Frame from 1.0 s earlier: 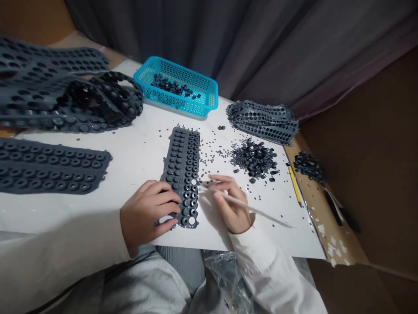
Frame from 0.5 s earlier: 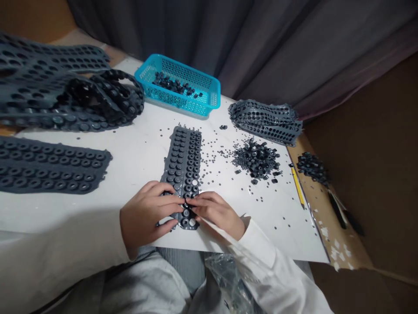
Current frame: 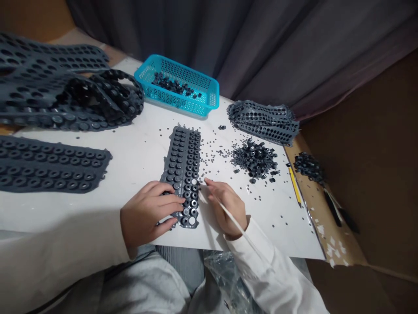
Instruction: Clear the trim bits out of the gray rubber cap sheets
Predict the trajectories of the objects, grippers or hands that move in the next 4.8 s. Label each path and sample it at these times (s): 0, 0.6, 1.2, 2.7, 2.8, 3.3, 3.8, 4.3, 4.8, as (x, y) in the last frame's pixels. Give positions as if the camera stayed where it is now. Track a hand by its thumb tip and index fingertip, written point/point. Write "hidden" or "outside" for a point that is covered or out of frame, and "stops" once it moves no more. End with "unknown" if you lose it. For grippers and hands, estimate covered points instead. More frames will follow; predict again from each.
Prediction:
white stick-like picking tool: (234, 221) (241, 227) (230, 242) (220, 265) (235, 244) (290, 181) (227, 242) (221, 265) (233, 234)
left hand: (176, 213)/(184, 211) (177, 219)/(183, 219) (176, 220)/(183, 220) (175, 223)/(184, 220) (175, 223)/(184, 221) (173, 223)/(172, 218) (168, 211)/(166, 212) stops
right hand: (212, 196)/(206, 191) (200, 220)/(197, 220) (195, 225)/(191, 224) (200, 208)/(195, 206) (214, 200)/(208, 197) (270, 163)/(268, 163) (184, 229)/(178, 226) (180, 227)/(181, 230) (193, 214)/(188, 213)

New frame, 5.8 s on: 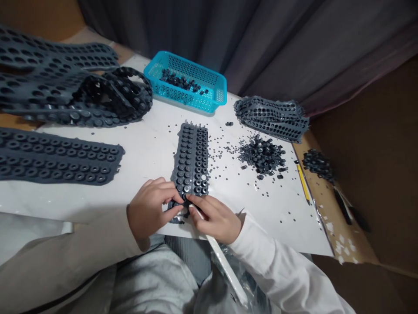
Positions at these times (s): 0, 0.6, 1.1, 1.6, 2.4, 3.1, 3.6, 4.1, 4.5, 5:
white stick-like picking tool: (223, 262) (240, 228) (235, 233) (228, 261) (238, 230) (259, 200) (230, 233) (240, 223) (229, 243) (239, 218)
right hand: (191, 212)/(185, 211) (200, 221)/(194, 217) (196, 221)/(191, 217) (194, 210)/(185, 201) (197, 213)/(193, 208) (217, 185)/(213, 181) (195, 211)/(189, 209) (200, 208)/(194, 206) (193, 209)/(190, 209) (213, 185)/(207, 184)

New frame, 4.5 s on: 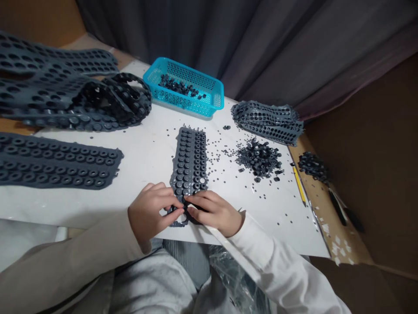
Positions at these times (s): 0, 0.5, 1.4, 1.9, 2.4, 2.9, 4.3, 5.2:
white stick-like picking tool: (227, 246) (236, 221) (233, 215) (226, 236) (230, 216) (228, 226) (231, 191) (279, 173)
left hand: (182, 206)/(181, 210) (182, 207)/(179, 212) (182, 207)/(183, 209) (181, 207)/(180, 213) (183, 207)/(181, 212) (183, 207)/(181, 212) (183, 208)/(184, 210) (180, 189)/(182, 188)
right hand: (192, 213)/(189, 213) (211, 188)/(205, 187) (198, 204)/(193, 202) (191, 203)/(190, 204) (196, 196)/(193, 197) (194, 198)/(189, 198) (197, 185)/(193, 182) (248, 154)/(246, 153)

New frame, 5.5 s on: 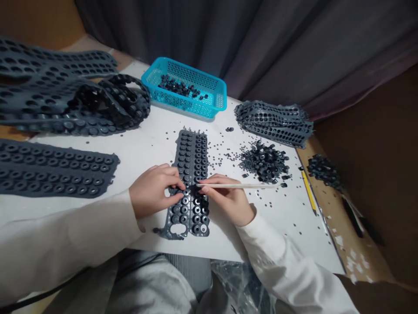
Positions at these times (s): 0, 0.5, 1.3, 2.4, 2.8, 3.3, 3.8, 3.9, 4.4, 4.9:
white stick-like picking tool: (236, 186) (237, 196) (239, 208) (289, 182) (275, 179) (230, 200) (224, 221) (221, 218) (270, 182) (237, 202)
left hand: (183, 191)/(185, 190) (183, 189)/(183, 191) (184, 187)/(183, 192) (182, 189)/(184, 190) (179, 184)/(181, 184) (180, 183)/(182, 181) (180, 185)/(180, 181) (180, 186)/(180, 182) (182, 192)/(183, 190) (183, 190)/(185, 191)
right hand: (205, 186)/(201, 182) (199, 197)/(194, 195) (199, 199)/(193, 196) (250, 161)/(248, 158) (233, 169)/(231, 166) (197, 188)/(191, 185) (194, 188)/(190, 187) (197, 182)/(192, 181) (237, 163)/(234, 162) (199, 199)/(196, 198)

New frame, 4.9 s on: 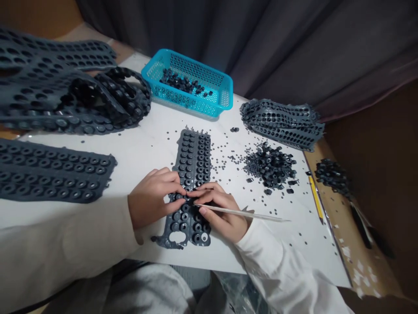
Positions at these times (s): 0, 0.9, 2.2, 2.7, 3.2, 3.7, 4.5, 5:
white stick-like picking tool: (242, 214) (239, 226) (240, 197) (227, 209) (244, 185) (232, 192) (228, 191) (228, 193)
left hand: (184, 196)/(185, 196) (184, 194)/(184, 197) (179, 190)/(182, 188) stops
right hand: (200, 208)/(196, 207) (200, 210)/(193, 207) (204, 182)/(198, 180) (195, 186)/(191, 184) (223, 162)/(217, 158) (202, 178)/(198, 175) (196, 178)/(192, 175) (197, 178)/(192, 174)

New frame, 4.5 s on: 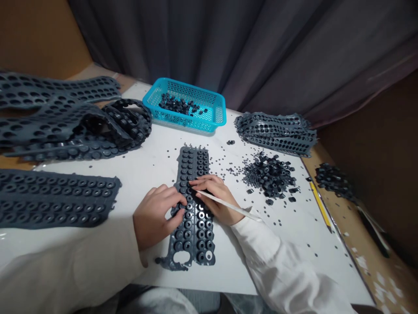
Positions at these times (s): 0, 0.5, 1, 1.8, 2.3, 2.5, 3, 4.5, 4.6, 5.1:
white stick-like picking tool: (228, 205) (229, 207) (225, 220) (233, 192) (224, 211) (242, 185) (233, 177) (221, 188) (219, 196) (275, 152)
right hand: (197, 194)/(193, 191) (198, 194)/(193, 191) (204, 185)/(199, 180) (198, 185)/(195, 182) (200, 180)/(195, 178) (224, 164)/(220, 161) (202, 171)/(200, 171) (197, 175)/(191, 174) (197, 175)/(190, 173) (239, 157)/(241, 161)

